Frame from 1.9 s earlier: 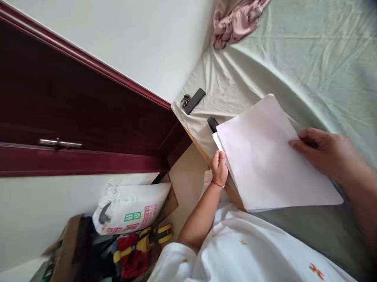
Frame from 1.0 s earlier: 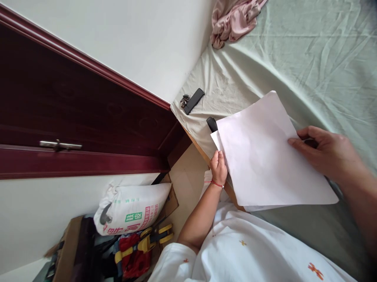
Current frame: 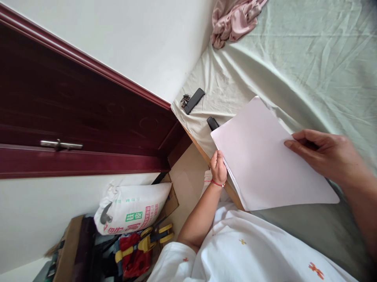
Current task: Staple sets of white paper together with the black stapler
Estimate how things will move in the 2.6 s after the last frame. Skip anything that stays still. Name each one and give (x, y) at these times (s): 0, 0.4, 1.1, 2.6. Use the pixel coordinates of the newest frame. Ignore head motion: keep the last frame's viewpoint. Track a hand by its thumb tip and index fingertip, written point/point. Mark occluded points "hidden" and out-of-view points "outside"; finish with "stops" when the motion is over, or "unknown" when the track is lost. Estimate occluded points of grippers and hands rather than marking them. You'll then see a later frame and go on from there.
stack of white paper: (265, 159) (266, 161) (261, 161) (258, 146)
left hand: (219, 151)/(225, 157) (220, 151)/(225, 159) (219, 150)/(222, 159) (207, 153)/(197, 139)
right hand: (286, 143)/(289, 145) (284, 143)/(287, 147) (287, 143)/(287, 136) (296, 153)/(287, 150)

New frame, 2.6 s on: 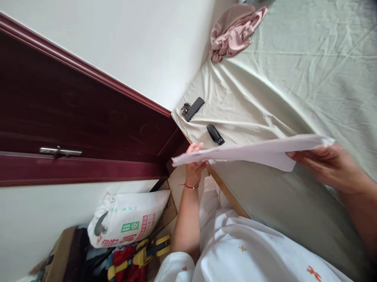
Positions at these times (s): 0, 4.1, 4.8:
stack of white paper: (256, 151) (272, 144) (307, 140)
left hand: (208, 159)/(198, 145) (222, 153)/(216, 135) (239, 172)/(245, 161)
right hand: (291, 158)/(282, 156) (309, 136)/(309, 132) (334, 127)/(329, 123)

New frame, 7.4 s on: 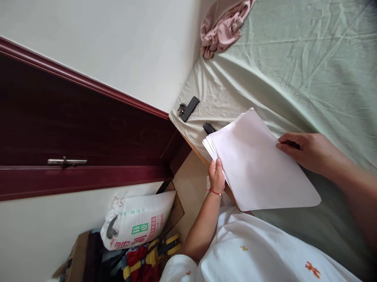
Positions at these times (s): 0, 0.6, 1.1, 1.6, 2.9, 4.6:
stack of white paper: (256, 163) (257, 162) (259, 160) (260, 163) (259, 167) (249, 160)
left hand: (219, 158)/(222, 155) (217, 159)/(220, 155) (219, 159)/(221, 154) (222, 158)/(222, 157) (218, 159)/(221, 159) (211, 163)/(212, 157)
right hand: (277, 146)/(278, 148) (281, 144)/(278, 144) (284, 142)/(280, 142) (283, 143)/(279, 145) (277, 146)/(273, 148) (276, 164)/(266, 156)

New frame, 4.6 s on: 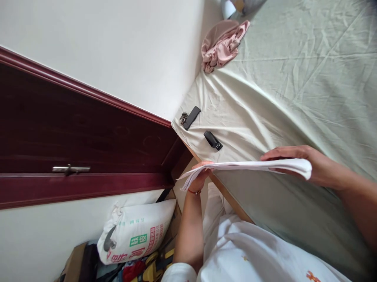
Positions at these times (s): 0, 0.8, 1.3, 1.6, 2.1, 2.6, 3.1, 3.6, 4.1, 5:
stack of white paper: (247, 167) (250, 148) (243, 155) (245, 177) (263, 179) (262, 171) (262, 166) (263, 162) (262, 158) (254, 166)
left hand: (212, 170)/(212, 165) (213, 163)/(213, 156) (205, 157)/(208, 156) (207, 165)/(210, 169) (219, 165)/(218, 167) (216, 156)/(211, 155) (215, 148)/(211, 147) (207, 154)/(216, 143) (211, 155)/(217, 143) (224, 169)/(224, 165)
right hand: (272, 171)/(263, 163) (270, 159)/(276, 165) unknown

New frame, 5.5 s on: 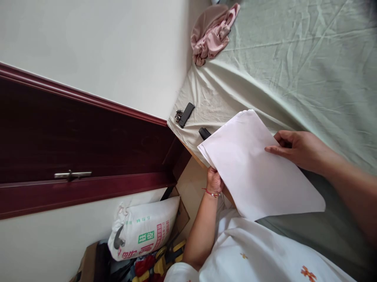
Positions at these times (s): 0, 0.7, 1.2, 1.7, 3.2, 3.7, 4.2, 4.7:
stack of white paper: (256, 168) (255, 163) (257, 164) (257, 164) (257, 160) (257, 160) (260, 158) (259, 162)
left hand: (227, 168)/(223, 165) (219, 161)/(218, 157) (213, 158)/(218, 154) (216, 158)/(215, 153) (218, 159)/(216, 154) (221, 160)/(219, 154) stops
right hand: (265, 148)/(277, 150) (270, 146)/(285, 151) (271, 145)/(283, 151) (271, 145)/(282, 150) (274, 142)/(287, 149) (271, 142)/(283, 150) (275, 137)/(279, 143) (270, 140)/(276, 147)

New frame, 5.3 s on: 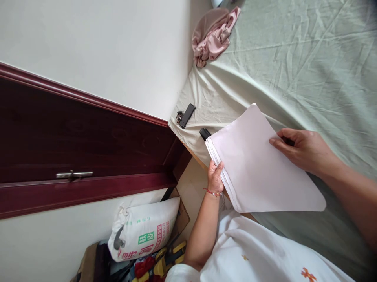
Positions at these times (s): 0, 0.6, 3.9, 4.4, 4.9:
stack of white paper: (259, 164) (257, 165) (238, 146) (240, 142) (240, 152)
left hand: (224, 161)/(220, 154) (225, 162)/(220, 156) (205, 162)/(201, 158) (207, 158)/(204, 154) (201, 159)/(204, 159)

